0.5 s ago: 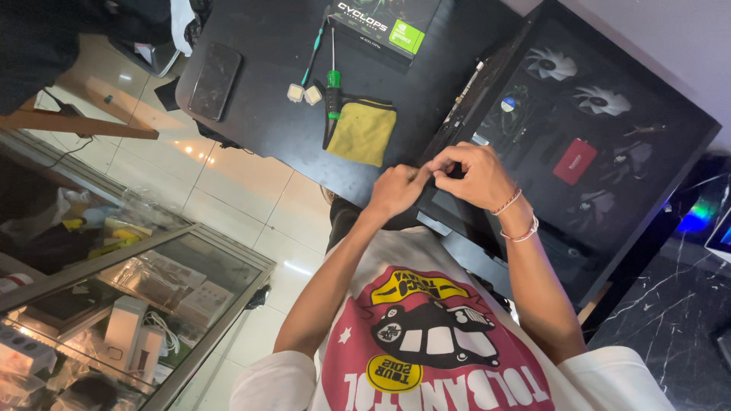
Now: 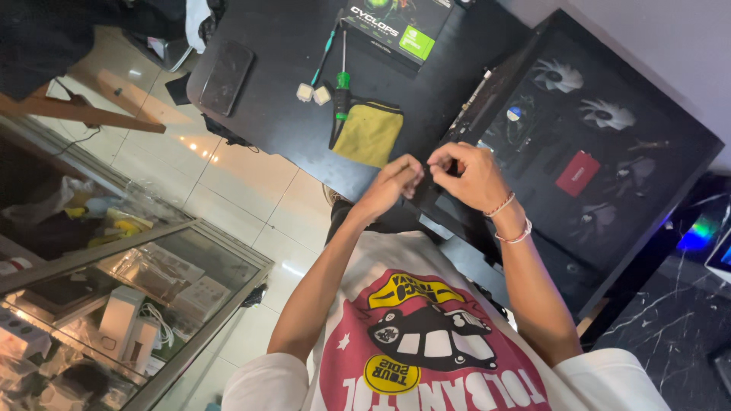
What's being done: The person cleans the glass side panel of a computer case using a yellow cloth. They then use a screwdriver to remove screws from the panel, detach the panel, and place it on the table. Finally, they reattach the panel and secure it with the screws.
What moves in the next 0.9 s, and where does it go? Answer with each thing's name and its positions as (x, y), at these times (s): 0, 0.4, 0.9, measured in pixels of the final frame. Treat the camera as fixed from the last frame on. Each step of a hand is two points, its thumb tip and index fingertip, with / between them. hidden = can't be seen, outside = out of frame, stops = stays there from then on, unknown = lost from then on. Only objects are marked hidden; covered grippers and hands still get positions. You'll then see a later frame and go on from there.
small panel screw: (429, 167) (374, 114) hidden
left hand: (416, 170)/(422, 177) (376, 123)/(372, 115) (361, 94)/(361, 86)
right hand: (431, 172)/(432, 164) (379, 114)/(378, 109) (377, 98)/(376, 98)

